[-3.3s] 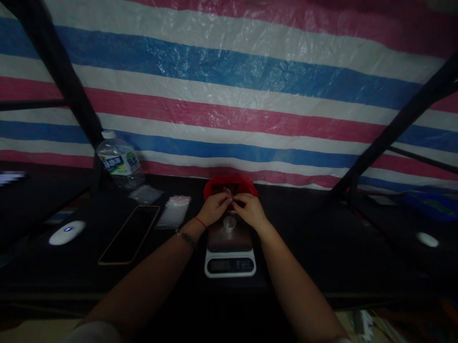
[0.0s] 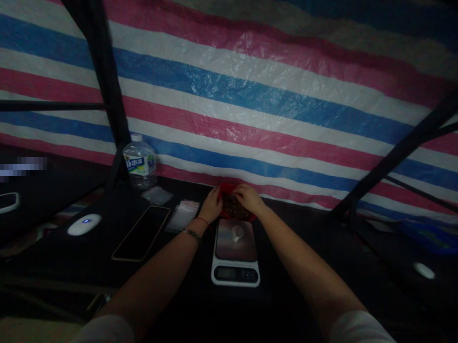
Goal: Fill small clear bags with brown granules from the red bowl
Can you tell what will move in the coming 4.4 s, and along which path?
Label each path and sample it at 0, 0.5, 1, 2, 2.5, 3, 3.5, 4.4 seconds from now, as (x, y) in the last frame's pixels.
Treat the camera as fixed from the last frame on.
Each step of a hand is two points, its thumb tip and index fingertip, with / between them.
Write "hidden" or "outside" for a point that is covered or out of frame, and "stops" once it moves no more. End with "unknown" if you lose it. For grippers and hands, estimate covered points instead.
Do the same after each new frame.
small clear zip bag: (231, 194) (232, 194) (233, 191) (239, 201) (240, 203) (246, 200) stops
left hand: (221, 199)/(224, 187) (222, 201)/(224, 185) (222, 202)/(224, 185) (230, 201)/(231, 197) (231, 201)/(231, 196) (237, 207)/(237, 201) (236, 204)/(235, 202) (238, 206)/(235, 206)
right hand: (237, 193)/(231, 193) (236, 195)/(232, 191) (237, 192)/(233, 193) (249, 198)/(249, 197) (248, 207)/(248, 204) (255, 205)/(255, 201) stops

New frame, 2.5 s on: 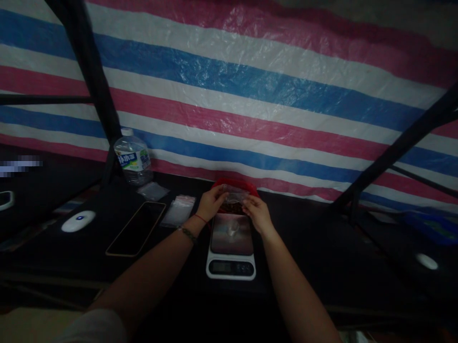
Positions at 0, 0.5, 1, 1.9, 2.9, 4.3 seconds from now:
small clear zip bag: (236, 196) (242, 193) (242, 193) (241, 195) (248, 189) (247, 197)
left hand: (227, 194)/(227, 189) (233, 201)/(233, 194) (232, 198)/(232, 196) (235, 200)/(231, 200) (229, 201)/(230, 199) (209, 206)/(215, 209)
right hand: (244, 201)/(245, 197) (251, 199)/(252, 194) (254, 198)/(253, 194) (253, 199)/(250, 196) (260, 196)/(258, 192) (258, 199)/(255, 196)

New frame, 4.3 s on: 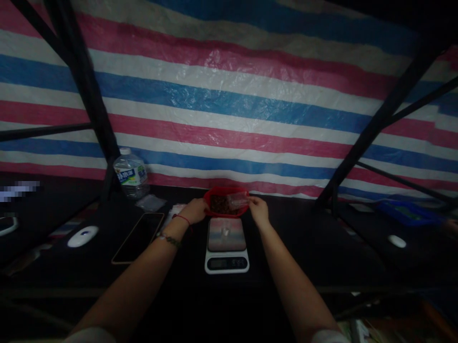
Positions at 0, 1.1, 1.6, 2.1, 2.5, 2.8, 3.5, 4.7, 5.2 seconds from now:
small clear zip bag: (238, 200) (224, 203) (182, 211) hidden hidden hidden hidden hidden hidden
stack of clear zip bags: (174, 213) (174, 213) (174, 213) (178, 224) (180, 229) (172, 251) (172, 259) (166, 251) (168, 255)
left hand: (205, 212)/(210, 214) (217, 197)/(220, 194) (183, 202)/(183, 205) (179, 219)/(186, 213) (168, 224)/(169, 217) (165, 245)/(164, 230) (167, 250)/(166, 233) (156, 250)/(154, 235) (161, 258)/(166, 234)
right hand: (248, 201)/(245, 199) (235, 203)/(235, 199) (248, 203)/(247, 200) (246, 206)/(243, 203) (204, 241)/(205, 232) (200, 239)/(208, 227) (206, 240)/(205, 238) (180, 257)/(178, 253) (172, 261)/(172, 248)

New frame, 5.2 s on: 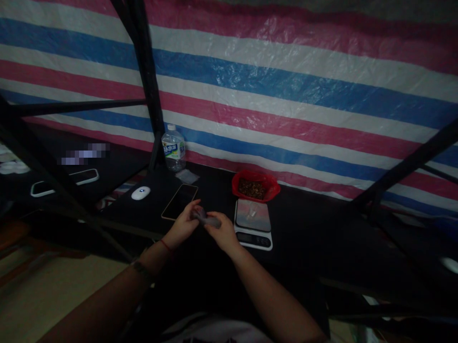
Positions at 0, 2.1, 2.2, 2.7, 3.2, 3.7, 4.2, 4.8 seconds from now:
stack of clear zip bags: (206, 219) (282, 172) (285, 173) (281, 172) (279, 173) (282, 170) (280, 170) (279, 168)
right hand: (206, 226)/(207, 215) (272, 171)/(270, 162) (276, 164)/(275, 166) (278, 164)/(277, 174) (279, 165)/(280, 175) (288, 160)/(280, 169) (286, 160)/(278, 169) (288, 158)/(286, 173)

